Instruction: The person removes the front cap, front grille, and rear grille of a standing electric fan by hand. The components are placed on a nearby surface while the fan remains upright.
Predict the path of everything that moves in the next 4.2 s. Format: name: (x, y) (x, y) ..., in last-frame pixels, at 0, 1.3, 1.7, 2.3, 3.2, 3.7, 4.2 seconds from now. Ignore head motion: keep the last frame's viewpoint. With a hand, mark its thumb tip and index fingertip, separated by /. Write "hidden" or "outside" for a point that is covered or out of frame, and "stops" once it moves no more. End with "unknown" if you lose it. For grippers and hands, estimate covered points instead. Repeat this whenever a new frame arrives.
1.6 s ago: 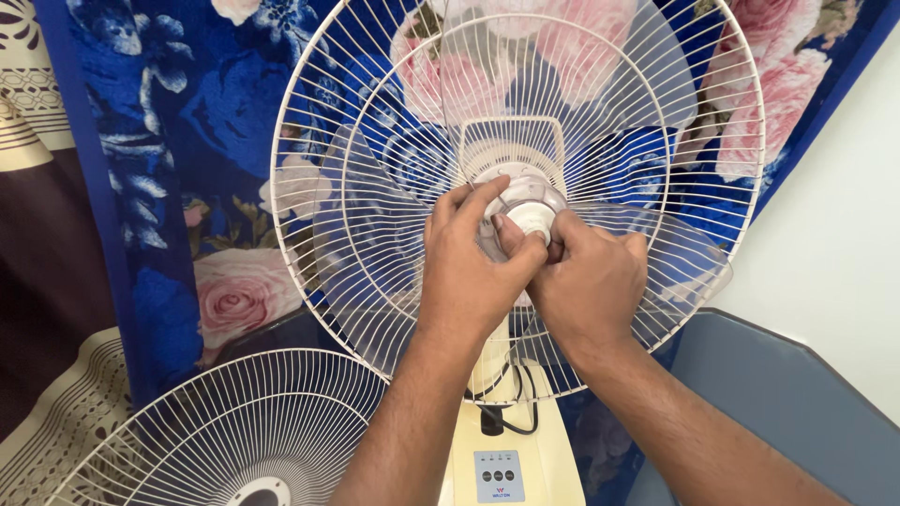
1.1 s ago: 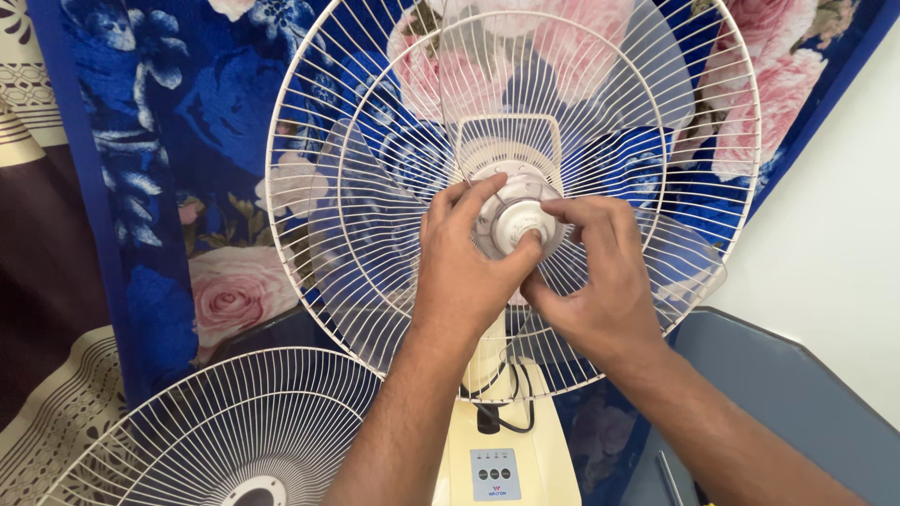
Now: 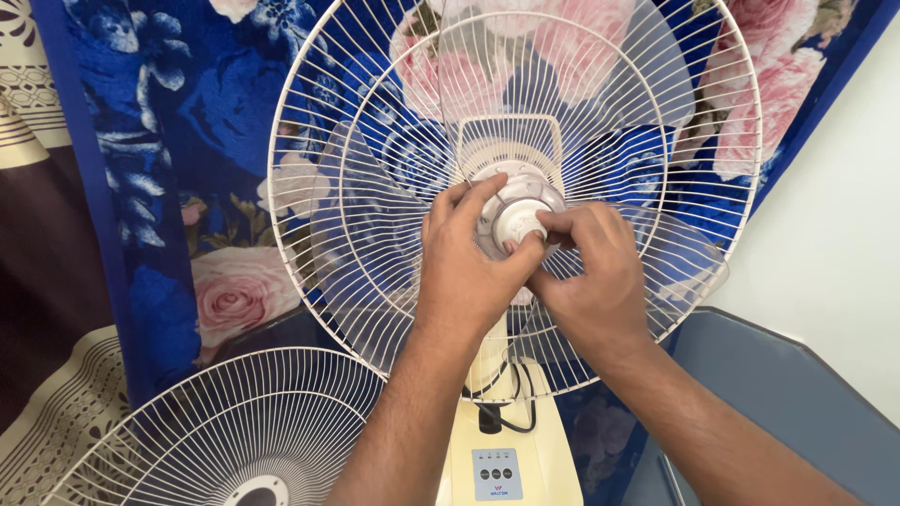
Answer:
right hand: (521, 259)/(545, 222) (492, 241)/(557, 239) (520, 271)/(543, 209) (521, 274)/(532, 215) (500, 239)/(545, 242) (507, 222)/(543, 255) (505, 250)/(555, 252)

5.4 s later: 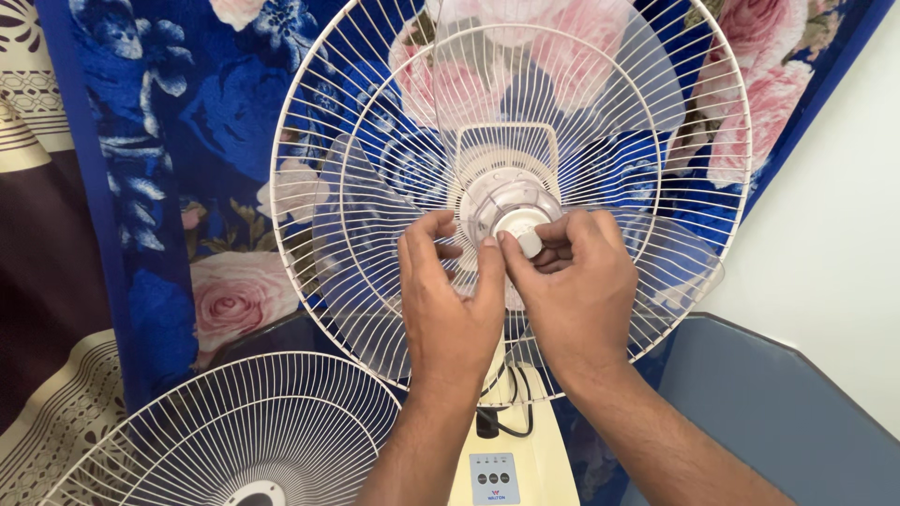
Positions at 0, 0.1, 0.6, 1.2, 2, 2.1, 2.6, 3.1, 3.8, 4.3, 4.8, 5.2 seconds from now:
white round blade cap: (522, 233) (523, 234) (530, 242) (565, 294) (434, 380) (409, 391) (279, 461) (244, 482) (257, 479) (237, 493) stops
left hand: (492, 238)/(448, 209) (485, 246)/(456, 225) (495, 256)/(497, 274) (568, 313)/(543, 273) (463, 404)/(448, 363) (440, 416)/(431, 376) (312, 489)/(297, 437) outside/(261, 467) (279, 501)/(268, 459) (299, 484)/(278, 434) (407, 438)/(391, 403) (468, 303)/(442, 267)
right hand: (504, 239)/(537, 244) (505, 238)/(537, 244) (525, 240)/(550, 237) (572, 310)/(599, 258) (463, 408)/(458, 339) (444, 418)/(439, 351) (329, 483)/(324, 432) (282, 502)/(286, 457) (292, 500)/(291, 445) (301, 482)/(310, 423) (440, 422)/(447, 386) (509, 293)/(525, 257)

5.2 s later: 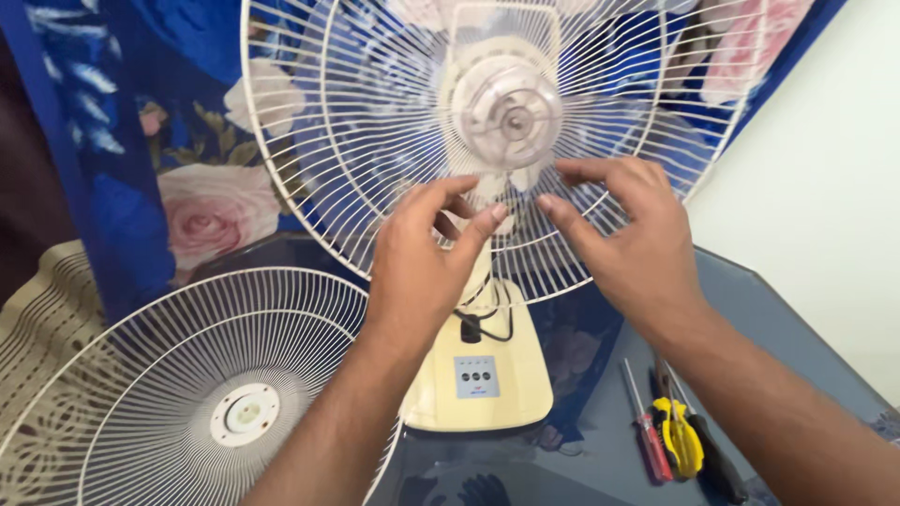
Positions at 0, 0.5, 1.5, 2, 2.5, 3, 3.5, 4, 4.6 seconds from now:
clear plastic fan blade: (510, 115) (510, 115) (535, 155) (539, 156) (536, 160) (536, 160) (529, 163) (534, 166) (539, 164)
left hand: (501, 217)/(473, 181) (514, 177)/(459, 113) (538, 178)/(493, 141) (537, 180)/(496, 152) (536, 183)/(495, 148) (534, 185)/(495, 136) (532, 185)/(487, 154) (534, 189)/(499, 130) (535, 189)/(509, 144)
right hand: (545, 208)/(565, 171) (551, 174)/(591, 121) (555, 182)/(566, 145) (557, 182)/(567, 149) (553, 184)/(571, 132) (553, 184)/(567, 147) (556, 174)/(565, 110) (551, 189)/(574, 142) (551, 183)/(575, 151)

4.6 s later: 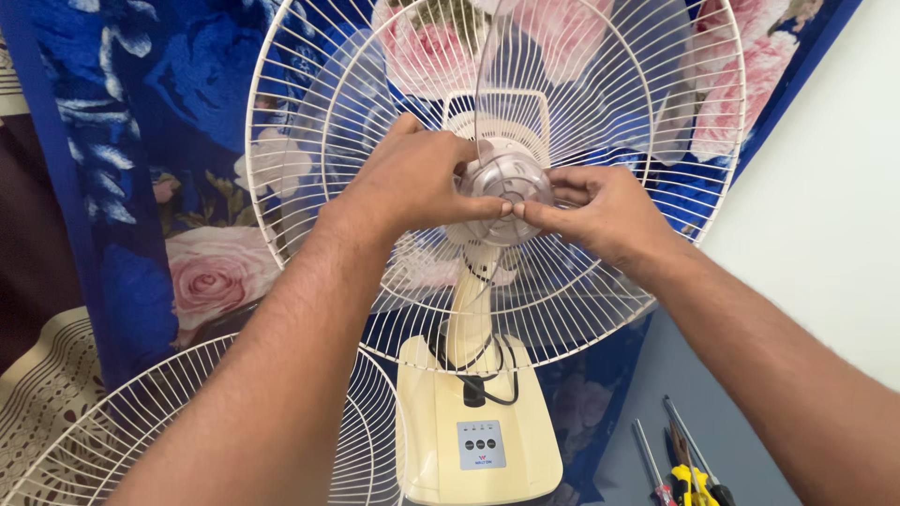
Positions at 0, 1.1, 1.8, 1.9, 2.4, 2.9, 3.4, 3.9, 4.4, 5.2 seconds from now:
left hand: (506, 221)/(480, 176) (511, 223)/(480, 173) (522, 220)/(472, 165) (520, 221)/(479, 152) (517, 221)/(475, 158) (504, 219)/(472, 177) (504, 221)/(476, 170) (504, 222)/(474, 170) (506, 223)/(476, 162) (507, 227)/(475, 162)
right hand: (521, 214)/(545, 180) (512, 209)/(526, 200) (515, 216)/(529, 186) (517, 210)/(528, 183) (518, 217)/(536, 175) (523, 217)/(533, 188) (529, 215)/(533, 202) (527, 213)/(526, 189) (536, 213)/(537, 187) (533, 217)/(539, 185)

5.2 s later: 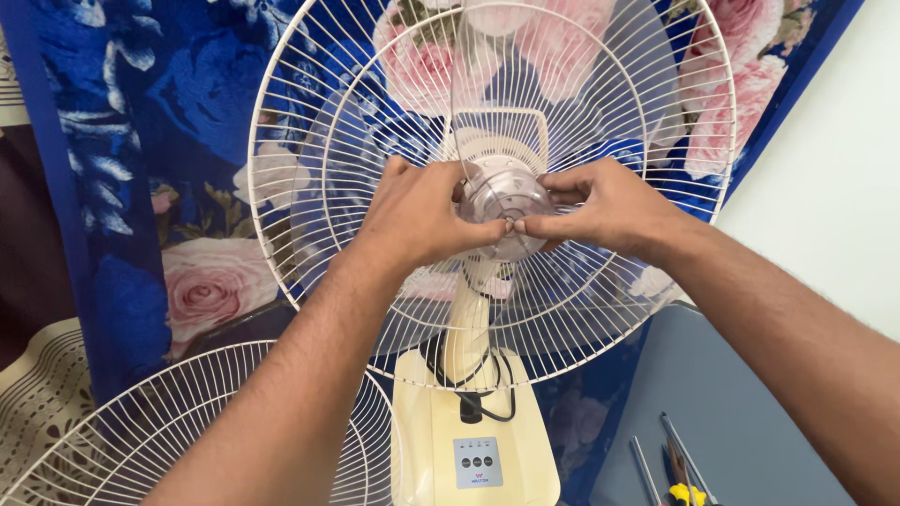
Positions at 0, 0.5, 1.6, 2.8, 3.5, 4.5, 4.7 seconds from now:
left hand: (501, 242)/(471, 178) (495, 240)/(468, 179) (528, 242)/(469, 182) (501, 243)/(470, 181) (515, 235)/(473, 175) (502, 244)/(467, 180) (515, 242)/(457, 187)
right hand: (528, 233)/(533, 202) (523, 231)/(523, 215) (518, 226)/(536, 184) (513, 225)/(529, 198) (527, 223)/(541, 189) (513, 231)/(534, 182) (523, 231)/(539, 177)

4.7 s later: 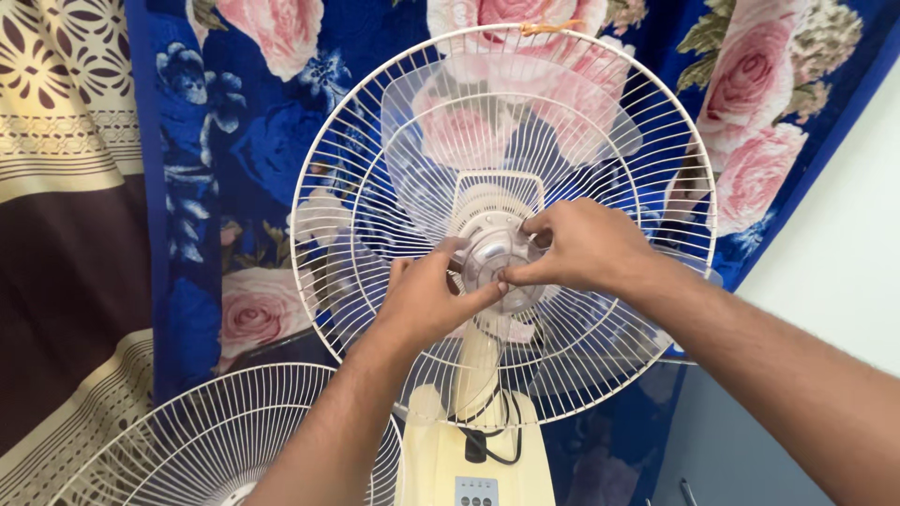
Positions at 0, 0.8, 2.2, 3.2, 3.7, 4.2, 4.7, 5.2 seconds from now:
clear plastic fan blade: (502, 270) (514, 294) (264, 443) (151, 471) (185, 442) (252, 429) (260, 450) (273, 465)
left hand: (506, 297)/(462, 244) (514, 320)/(478, 267) (302, 479)/(140, 490) outside outside outside outside outside
right hand: (516, 287)/(539, 238) (522, 306)/(549, 259) (280, 464)/(307, 403) outside/(185, 464) (345, 459)/(361, 457) (382, 452)/(386, 438) (382, 452)/(385, 444) (390, 467)/(416, 421)

